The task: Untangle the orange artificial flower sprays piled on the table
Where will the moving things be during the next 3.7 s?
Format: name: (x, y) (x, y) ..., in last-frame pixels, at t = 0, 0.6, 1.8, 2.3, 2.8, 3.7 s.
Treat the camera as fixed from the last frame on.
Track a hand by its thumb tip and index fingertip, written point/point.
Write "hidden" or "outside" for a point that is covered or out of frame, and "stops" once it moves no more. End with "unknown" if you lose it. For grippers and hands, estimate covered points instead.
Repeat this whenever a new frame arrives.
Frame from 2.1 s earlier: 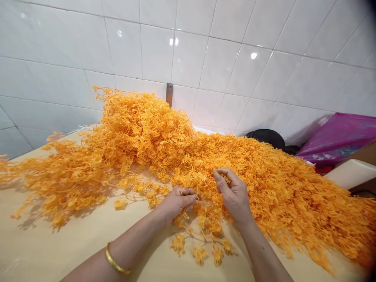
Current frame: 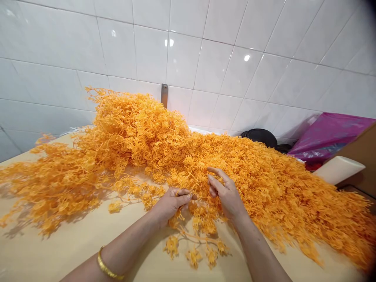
orange artificial flower spray: (197, 230) (197, 228) (179, 219) (182, 184) (181, 186) (169, 232)
left hand: (195, 197)/(195, 201) (198, 199)/(198, 205) (181, 162)/(188, 164) (184, 138)/(192, 160) (176, 151)/(181, 150) (174, 176)/(176, 175)
right hand: (210, 176)/(207, 169) (202, 179)/(201, 181) (209, 244)/(199, 236) (198, 198)/(197, 172) (204, 200)/(197, 186) (191, 178)/(186, 178)

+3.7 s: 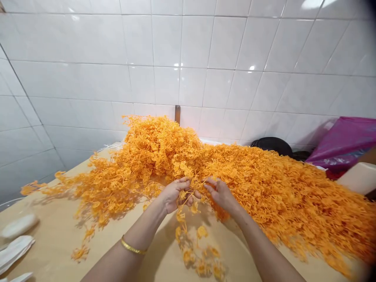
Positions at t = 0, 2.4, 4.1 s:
orange artificial flower spray: (192, 231) (197, 242) (200, 246)
left hand: (192, 182)/(194, 182) (208, 196)/(205, 204) (208, 199)/(205, 206)
right hand: (206, 185)/(202, 185) (222, 181)/(222, 181) (221, 189)/(221, 178)

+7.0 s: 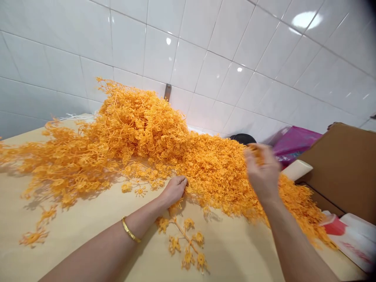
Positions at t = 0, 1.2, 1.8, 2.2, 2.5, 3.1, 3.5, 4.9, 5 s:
orange artificial flower spray: (182, 233) (188, 210) (186, 205) (186, 206) (191, 208) (192, 209) (188, 205) (190, 198) (186, 193)
left hand: (189, 181)/(186, 188) (187, 176)/(183, 184) (179, 169)/(176, 178) (181, 170)/(177, 180) (189, 178)/(183, 187) (182, 169)/(182, 176) (183, 169)/(182, 176) (181, 172)/(181, 172) (181, 171)/(180, 171)

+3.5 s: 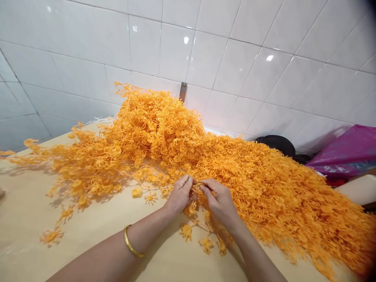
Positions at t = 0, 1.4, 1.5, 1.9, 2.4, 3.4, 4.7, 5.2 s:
orange artificial flower spray: (200, 223) (204, 215) (198, 207) (195, 205) (200, 207) (196, 216) (181, 195) (196, 180)
left hand: (196, 178)/(195, 186) (194, 180)/(194, 181) (194, 179)/(193, 179) (197, 179)/(195, 179) (199, 188)/(197, 179) (192, 176)/(193, 180) (203, 170)/(205, 166) (229, 132)/(228, 152)
right hand: (202, 187)/(197, 186) (215, 196)/(211, 192) (197, 204)/(195, 196) (198, 192)/(193, 196) (203, 189)/(201, 185) (224, 179)/(224, 186) (206, 232)/(199, 222) (185, 193)/(183, 186)

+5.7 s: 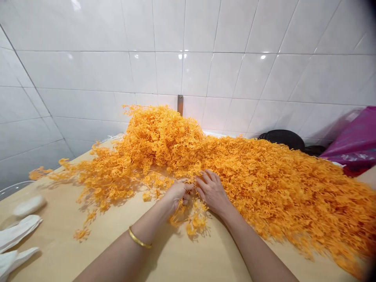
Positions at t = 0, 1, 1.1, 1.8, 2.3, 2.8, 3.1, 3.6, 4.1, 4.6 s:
orange artificial flower spray: (191, 215) (188, 218) (188, 217) (186, 229) (184, 225) (185, 227) (186, 227) (187, 226) stops
left hand: (196, 186)/(192, 179) (199, 187)/(199, 189) (197, 183)/(195, 187) (204, 190)/(197, 201) (195, 181)/(193, 187) (200, 185)/(197, 183) (198, 183)/(194, 188) (197, 182)/(195, 188) (196, 181)/(192, 190) (198, 183)/(194, 194)
right hand: (199, 187)/(195, 178) (199, 182)/(195, 179) (198, 184)/(194, 179) (236, 163)/(231, 171) (218, 170)/(217, 169) (206, 176)/(208, 183) (218, 176)/(218, 169) (200, 181)/(200, 186) (222, 168)/(222, 168) (203, 176)/(206, 188)

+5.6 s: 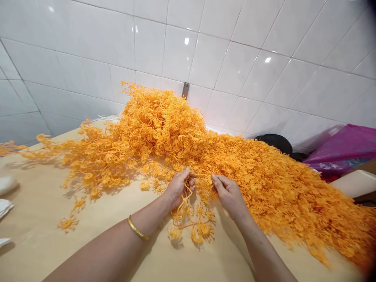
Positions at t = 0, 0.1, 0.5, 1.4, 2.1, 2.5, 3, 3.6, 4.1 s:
orange artificial flower spray: (192, 215) (193, 212) (186, 209) (213, 188) (193, 197) (191, 210) (186, 206) (190, 209) (206, 193)
left hand: (191, 166)/(196, 176) (190, 166)/(196, 176) (185, 158)/(193, 164) (207, 147)/(215, 159) (194, 160)/(201, 158) (199, 164)/(205, 169) (204, 166)/(201, 178) (208, 169)/(205, 182) (229, 150)/(226, 166)
right hand: (213, 177)/(216, 188) (214, 179)/(214, 187) (219, 187)/(221, 196) (229, 161)/(230, 169) (212, 172)/(208, 173) (204, 179)/(204, 182) (207, 175)/(207, 174) (209, 175)/(211, 185) (229, 153)/(231, 166)

